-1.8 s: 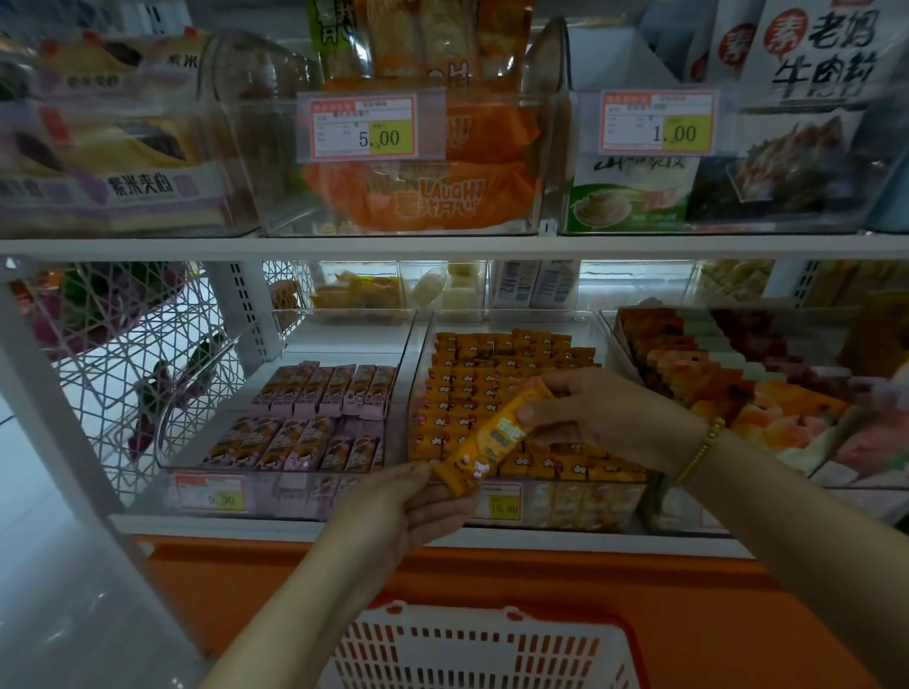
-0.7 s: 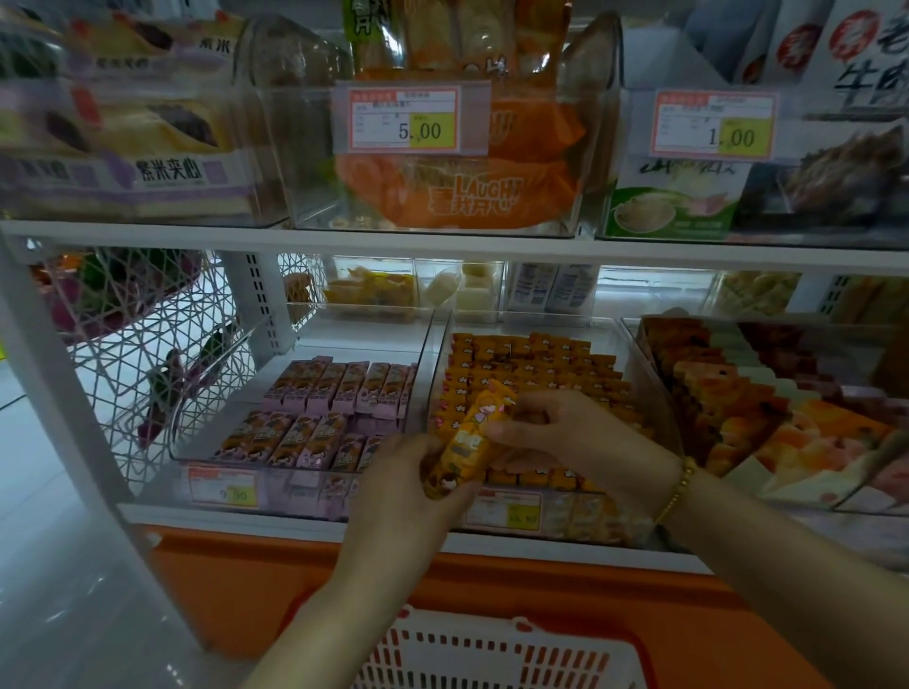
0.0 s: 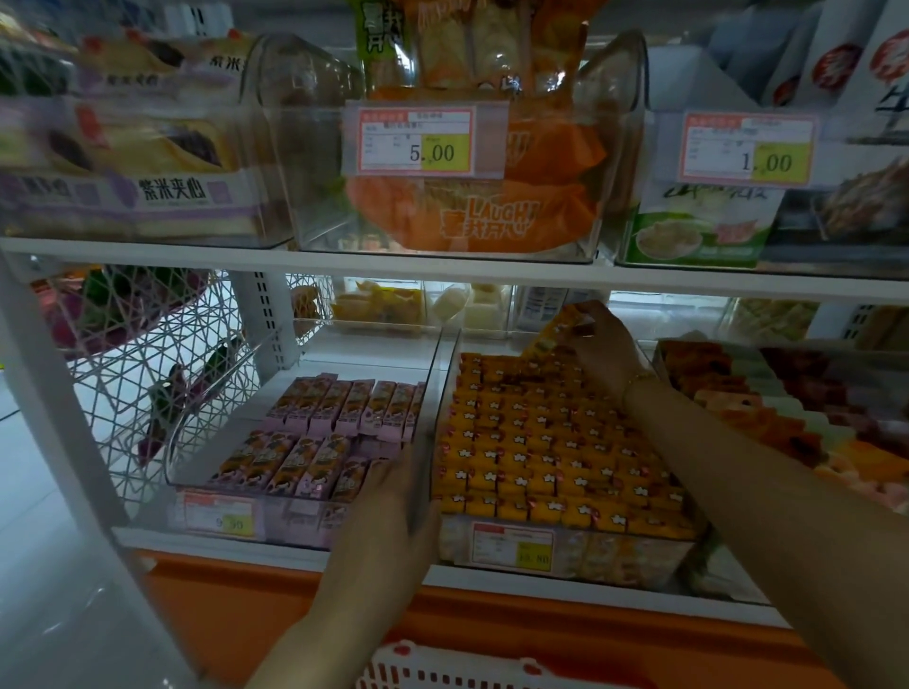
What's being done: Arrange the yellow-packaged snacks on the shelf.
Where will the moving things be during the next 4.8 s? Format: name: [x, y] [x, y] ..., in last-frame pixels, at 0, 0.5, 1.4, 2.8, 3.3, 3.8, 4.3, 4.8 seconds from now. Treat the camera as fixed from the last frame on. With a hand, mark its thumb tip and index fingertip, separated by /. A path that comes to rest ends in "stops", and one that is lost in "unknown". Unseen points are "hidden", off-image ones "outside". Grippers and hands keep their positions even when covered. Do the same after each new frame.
yellow snack packet: [554, 335] [513, 371] [499, 367] hidden hidden hidden hidden hidden
yellow snack packet: hidden hidden hidden [540, 483] [531, 500] [518, 416] [515, 358] [494, 367]
left hand: [442, 484]/[429, 414] [429, 476]/[398, 409] [428, 478]/[410, 420] [460, 490]/[502, 531] [504, 517]/[532, 528] [478, 493]/[474, 444] [439, 477]/[399, 411] [430, 480]/[359, 432]
right hand: [553, 333]/[563, 312] [531, 372]/[531, 387] [518, 368]/[516, 366] [567, 463]/[551, 430] [565, 498]/[559, 459] [544, 403]/[550, 372] [516, 350]/[513, 333] [498, 352]/[487, 352]

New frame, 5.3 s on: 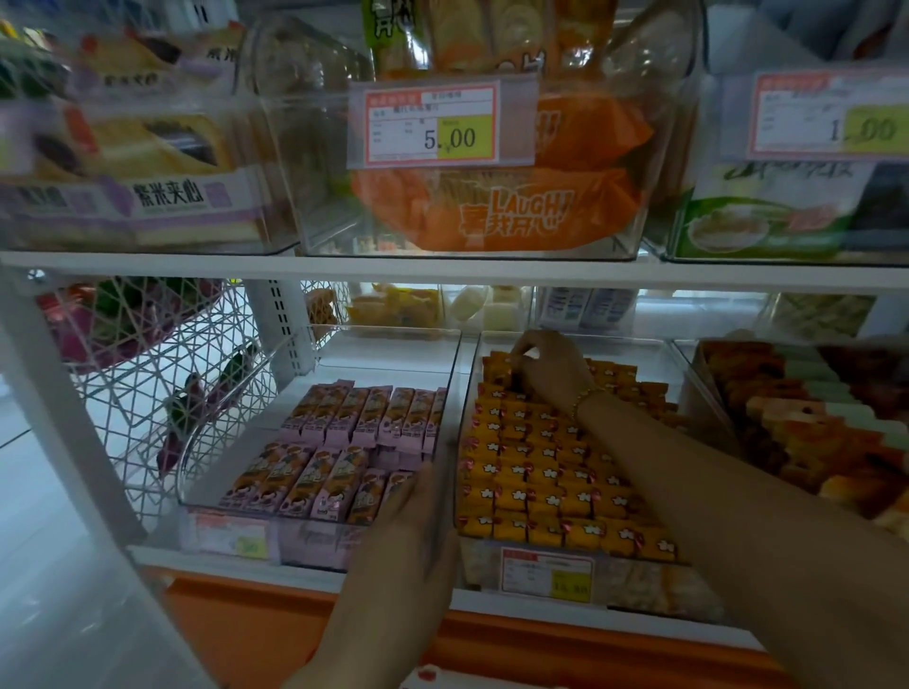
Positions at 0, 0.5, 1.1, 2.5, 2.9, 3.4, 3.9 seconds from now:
yellow snack packet: [520, 365] [515, 430] [556, 500] [574, 542] [544, 511] [548, 338] [513, 375]
left hand: [455, 506]/[431, 437] [488, 511]/[482, 464] [509, 565]/[519, 580] [528, 548]/[586, 582] [532, 553]/[512, 506] [451, 497]/[433, 441] [428, 501]/[436, 450]
right hand: [517, 353]/[515, 359] [569, 382]/[567, 394] [616, 441]/[609, 450] [619, 540]/[622, 506] [560, 483]/[550, 485] [560, 325]/[573, 311] [508, 380]/[514, 388]

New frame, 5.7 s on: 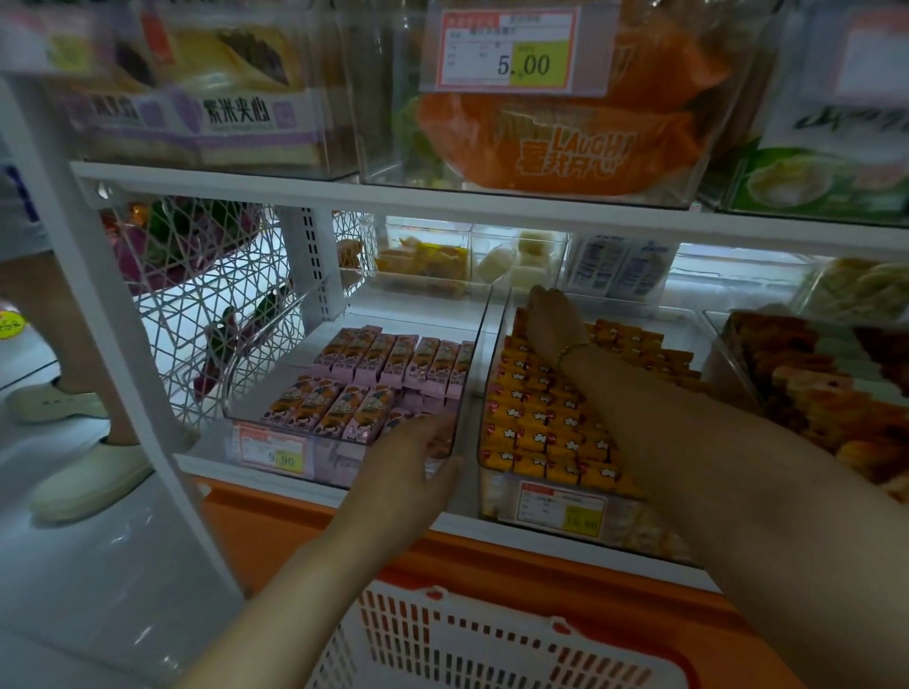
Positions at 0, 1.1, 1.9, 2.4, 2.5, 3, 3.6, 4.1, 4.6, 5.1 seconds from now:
yellow snack packet: [523, 321] [585, 471] [610, 461] [611, 466] [582, 458] [601, 417] [570, 298] [533, 317] [517, 343] [516, 339]
left hand: [459, 444]/[456, 394] [546, 525]/[533, 537] [529, 492]/[555, 503] [554, 494]/[571, 482] [554, 496]/[541, 452] [526, 448]/[512, 376] [466, 422]/[469, 373] [459, 421]/[468, 370] stops
right hand: [533, 314]/[533, 306] [633, 411]/[608, 428] [641, 477]/[605, 437] [624, 453]/[600, 419] [628, 428]/[590, 441] [622, 413]/[606, 407] [587, 292]/[597, 279] [542, 303]/[543, 286] [521, 331]/[516, 335] [552, 301]/[546, 305]

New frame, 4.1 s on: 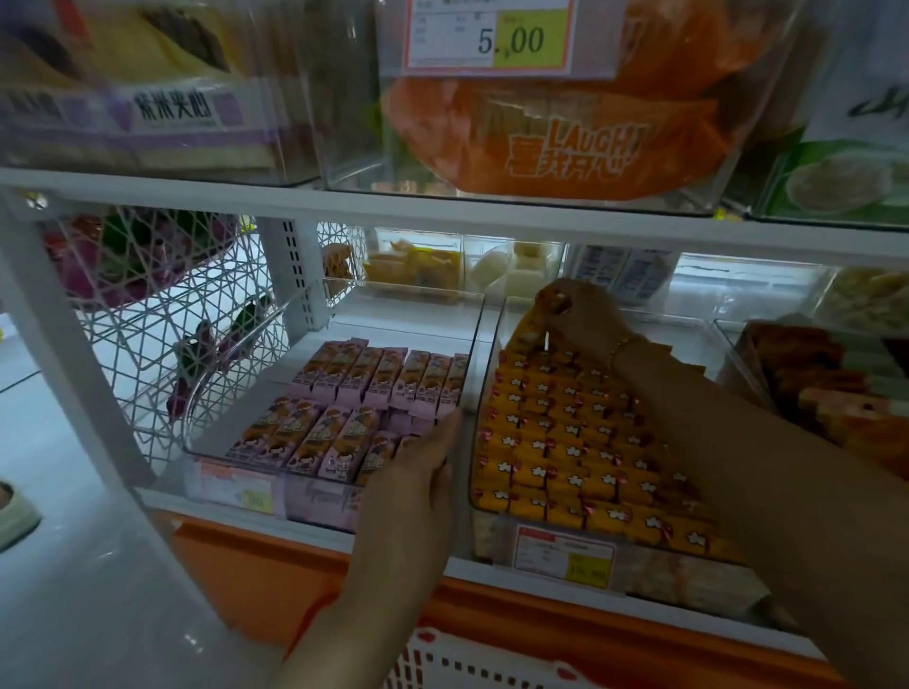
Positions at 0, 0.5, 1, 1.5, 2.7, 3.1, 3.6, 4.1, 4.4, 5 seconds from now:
yellow snack packet: [530, 330] [513, 358] [512, 353] hidden hidden hidden hidden hidden hidden hidden
yellow snack packet: hidden hidden [540, 330] [593, 378] [638, 522] [638, 512] [649, 568] [587, 508] [608, 475] [554, 311]
left hand: [447, 456]/[456, 398] [450, 457]/[462, 400] [445, 459]/[460, 399] [531, 466]/[500, 392] [535, 537]/[565, 572] [532, 516]/[568, 555] [563, 518]/[626, 576] [570, 547]/[535, 494] [557, 509]/[529, 449] [450, 457]/[466, 411]
right hand: [540, 315]/[540, 295] [517, 345]/[512, 349] [551, 312]/[544, 316] [647, 346]/[620, 348] [683, 407]/[640, 446] [660, 459]/[639, 444] [669, 540]/[627, 459] [629, 456]/[596, 457] [633, 432]/[616, 421] [563, 299]/[573, 286]

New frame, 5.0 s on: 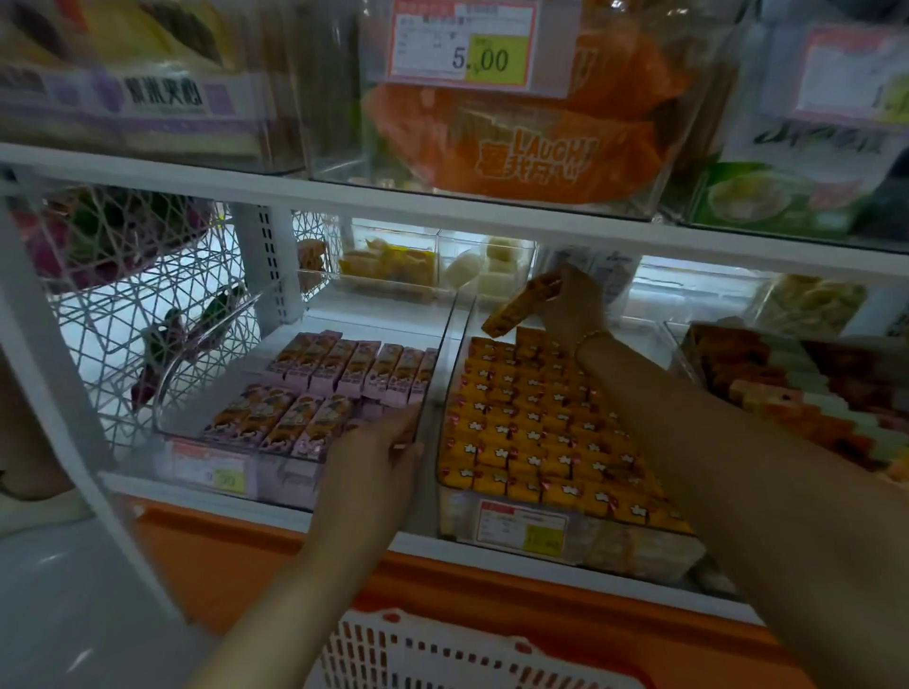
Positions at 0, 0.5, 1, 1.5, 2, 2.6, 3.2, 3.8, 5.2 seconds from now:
yellow snack packet: [520, 307] [485, 332] stops
yellow snack packet: hidden [525, 340] [532, 311] [574, 437] [574, 462] [577, 473] [558, 493] [535, 451] [513, 334]
left hand: [419, 436]/[435, 394] [418, 434]/[422, 390] [412, 434]/[424, 391] [523, 481]/[522, 481] [498, 506]/[510, 517] [496, 491]/[512, 512] [532, 502]/[559, 525] [530, 497]/[504, 451] [417, 442]/[418, 395]
right hand: [529, 297]/[538, 286] [523, 311]/[512, 307] [561, 294]/[557, 286] [624, 390]/[615, 408] [652, 399]/[620, 421] [607, 458]/[593, 442] [606, 477]/[581, 425] [558, 438]/[550, 430] [552, 335]/[554, 342]

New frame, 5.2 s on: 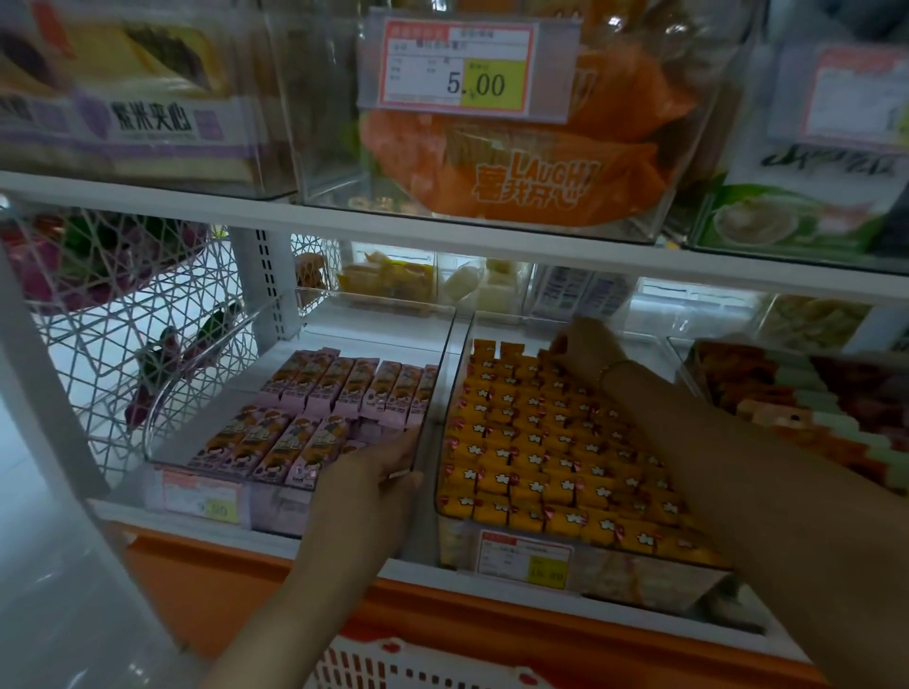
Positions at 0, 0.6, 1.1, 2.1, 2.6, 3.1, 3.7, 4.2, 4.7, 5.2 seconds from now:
yellow snack packet: [551, 358] [561, 397] [593, 525] [606, 560] [577, 530] [582, 329] [530, 345] [533, 356] stops
yellow snack packet: hidden hidden hidden hidden hidden hidden hidden [567, 358] [569, 343] [569, 463]
left hand: [415, 469]/[415, 418] [490, 461]/[474, 408] [501, 540]/[512, 545] [500, 504]/[568, 553] [545, 549]/[552, 465] [421, 472]/[437, 443] [413, 467]/[423, 424] [410, 467]/[408, 419] [421, 460]/[426, 415] [519, 506]/[497, 481]
right hand: [553, 351]/[554, 358] [614, 355]/[612, 366] [640, 443]/[631, 462] [619, 555]/[630, 513] [600, 440]/[571, 459] [593, 318]/[597, 305] [526, 346]/[530, 341] [570, 352]/[574, 361] [590, 335]/[591, 336] [637, 424]/[624, 434]

